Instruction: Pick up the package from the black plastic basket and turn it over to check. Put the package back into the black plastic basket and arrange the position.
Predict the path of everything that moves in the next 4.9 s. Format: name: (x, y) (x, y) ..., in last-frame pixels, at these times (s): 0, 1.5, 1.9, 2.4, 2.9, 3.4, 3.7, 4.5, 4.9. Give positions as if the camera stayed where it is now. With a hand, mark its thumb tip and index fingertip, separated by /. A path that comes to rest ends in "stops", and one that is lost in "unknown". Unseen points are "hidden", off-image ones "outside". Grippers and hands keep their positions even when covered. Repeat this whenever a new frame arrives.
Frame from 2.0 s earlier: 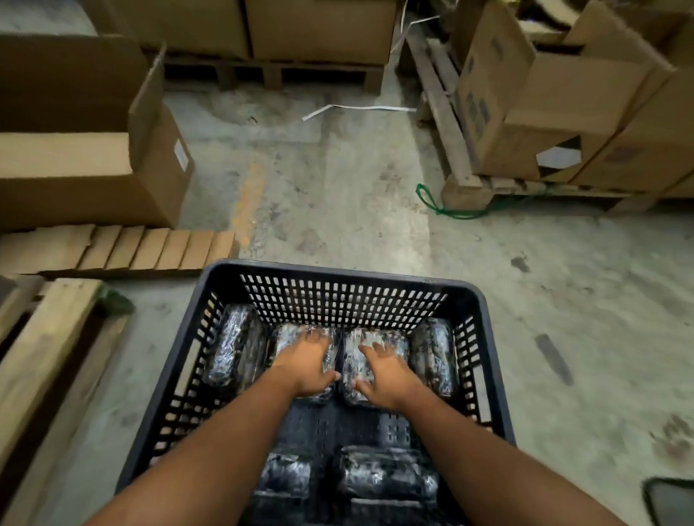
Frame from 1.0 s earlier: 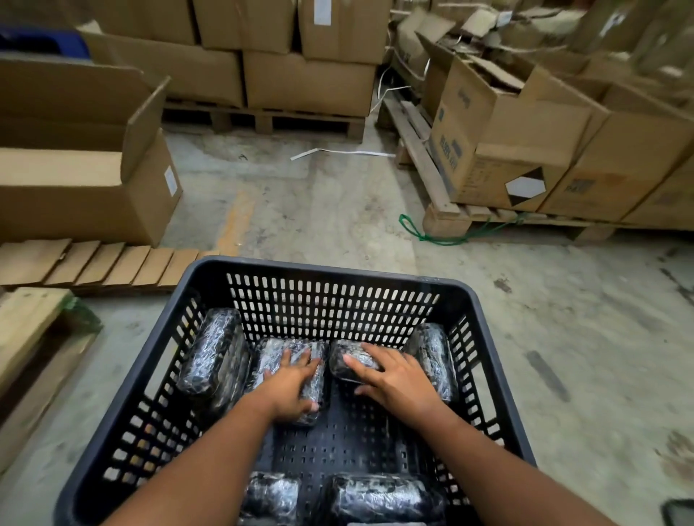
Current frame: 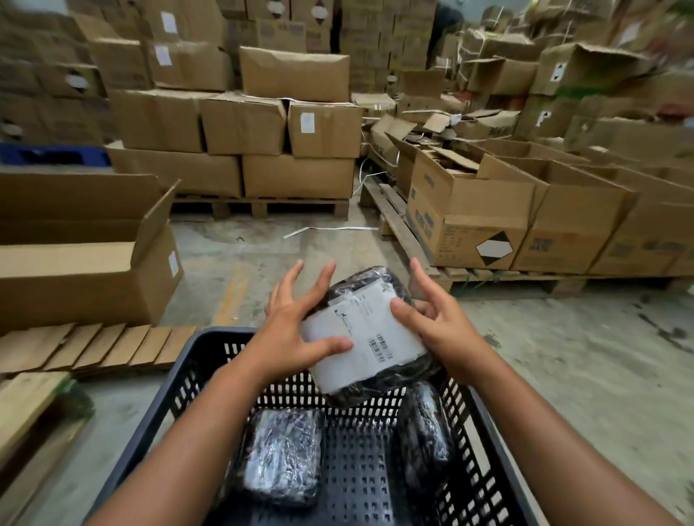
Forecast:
black wrapped package with white label: (367, 335) (361, 435) (364, 436) (361, 450) (365, 451) (364, 451) (366, 491) stops
black wrapped package with white label: (424, 434) (424, 434) (424, 434) (424, 434) (419, 422) (404, 428) (413, 414) (352, 304) (366, 332)
left hand: (354, 344)/(333, 259) (360, 457)/(347, 394) (357, 466)/(346, 401) (358, 470)/(346, 412) (360, 482)/(351, 417) (358, 485)/(351, 419) (379, 459)/(368, 394) (319, 293)/(302, 243) (364, 339)/(330, 264)
right hand: (390, 305)/(412, 258) (369, 475)/(377, 385) (375, 473)/(373, 395) (380, 476)/(374, 421) (407, 427)/(429, 388) (384, 431)/(401, 376) (400, 402)/(406, 363) (378, 317)/(388, 253) (380, 360)/(388, 278)

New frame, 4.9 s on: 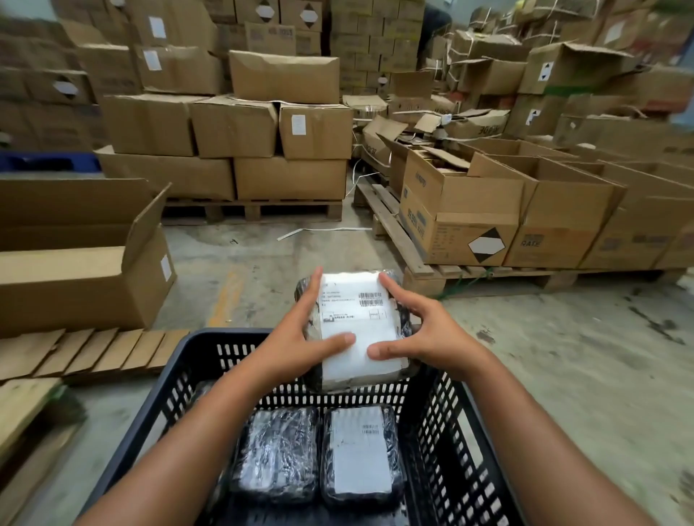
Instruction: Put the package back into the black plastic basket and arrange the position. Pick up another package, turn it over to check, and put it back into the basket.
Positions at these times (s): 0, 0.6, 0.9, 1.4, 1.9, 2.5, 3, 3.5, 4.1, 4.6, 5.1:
black wrapped package with white label: (356, 330) (357, 425) (359, 431) (360, 433) (336, 474) stops
black wrapped package with white label: outside outside outside outside outside outside (348, 381) (369, 355) (363, 423) (363, 419) (359, 417)
left hand: (354, 337)/(319, 264) (351, 479)/(333, 388) (358, 484)/(340, 398) (360, 478)/(338, 395) outside (336, 524)/(376, 479) (302, 372)/(323, 331) (357, 425)/(334, 316) (352, 477)/(330, 378) (357, 468)/(330, 373) (340, 445)/(320, 364)
right hand: (370, 357)/(377, 276) (370, 454)/(375, 384) (374, 460)/(381, 395) (371, 455)/(375, 395) outside (400, 504)/(386, 502) (379, 396)/(372, 340) (393, 365)/(389, 318) (375, 437)/(371, 378) (379, 435)/(383, 375) (368, 420)/(366, 369)

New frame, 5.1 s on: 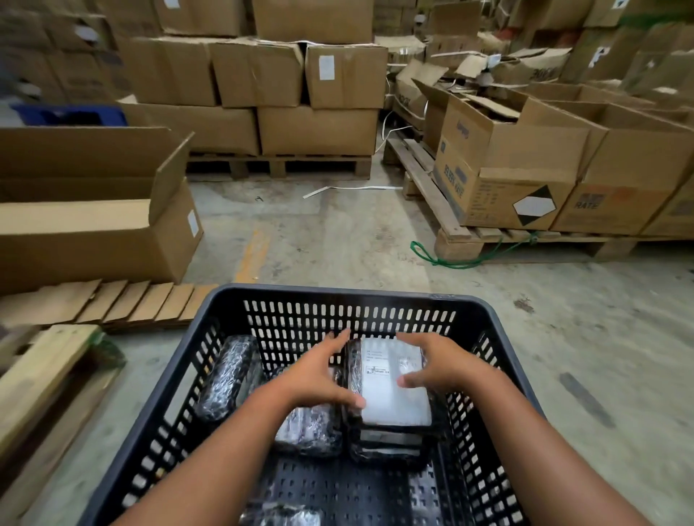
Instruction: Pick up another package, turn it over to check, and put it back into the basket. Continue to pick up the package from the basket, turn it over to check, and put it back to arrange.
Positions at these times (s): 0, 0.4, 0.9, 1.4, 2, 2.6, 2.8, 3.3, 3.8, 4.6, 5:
black wrapped package with white label: (309, 423) (309, 423) (294, 409) (273, 396) (277, 349) (281, 356) (281, 373) (284, 423) (294, 394) (256, 415) (256, 415)
black wrapped package with white label: (230, 377) (232, 397) (222, 394) (222, 398) (223, 374) (223, 374) (223, 374) (223, 374) (223, 374) (240, 400) (219, 402)
left hand: (370, 408)/(349, 325) (264, 400)/(266, 321) (217, 425)/(242, 349) (241, 408)/(257, 340) (280, 320)/(285, 277) (289, 363)/(282, 303) (281, 446)/(275, 330) (276, 468)/(289, 375) (287, 451)/(283, 365) (244, 357)/(270, 344) (229, 353)/(249, 339)
right hand: (398, 384)/(397, 333) (277, 402)/(274, 358) (326, 432)/(283, 396) (295, 405)/(292, 396) (324, 312)/(320, 271) (310, 418)/(322, 307) (304, 430)/(314, 322) (308, 447)/(318, 392) (329, 439)/(332, 398) (284, 421)/(291, 413) (217, 472)/(217, 391)

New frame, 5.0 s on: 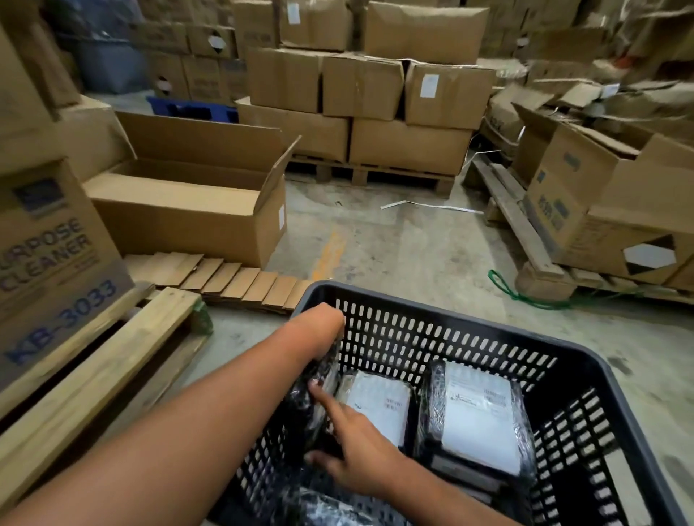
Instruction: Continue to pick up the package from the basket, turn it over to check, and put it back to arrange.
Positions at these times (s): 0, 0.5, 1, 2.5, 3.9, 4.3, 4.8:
black wrapped package with white label: (314, 390) (333, 390) (354, 395) (384, 395) (403, 444) stops
black wrapped package with white label: (325, 511) (325, 511) (325, 511) (325, 511) outside (344, 513) (361, 458)
left hand: (321, 346)/(337, 336) (340, 354)/(345, 337) (354, 350)/(371, 325) (362, 421)/(364, 348) (313, 509)/(345, 474) outside/(346, 475) (318, 439)/(351, 407)
right hand: (301, 457)/(309, 380) (322, 433)/(313, 393) (380, 381)/(382, 359) (403, 431)/(401, 359) outside/(361, 486) (384, 506)/(355, 472) (396, 446)/(394, 391)

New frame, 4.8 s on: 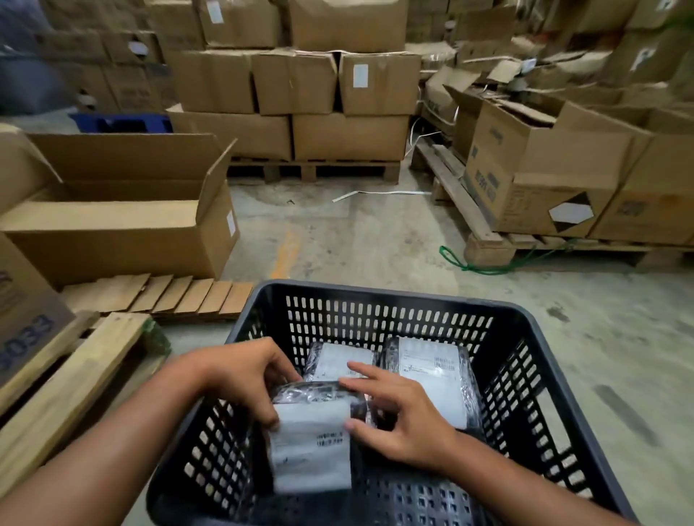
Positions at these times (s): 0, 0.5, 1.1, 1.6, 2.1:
black wrapped package with white label: (312, 437) (330, 365) (347, 360) (335, 370) (341, 372)
left hand: (270, 428)/(304, 394) (302, 340)/(319, 298) (328, 414)/(318, 306) (308, 411)/(305, 322) (328, 417)/(317, 320)
right hand: (346, 420)/(338, 370) (359, 407)/(358, 319) (363, 406)/(373, 310) (344, 399)/(363, 328) (341, 393)/(368, 338)

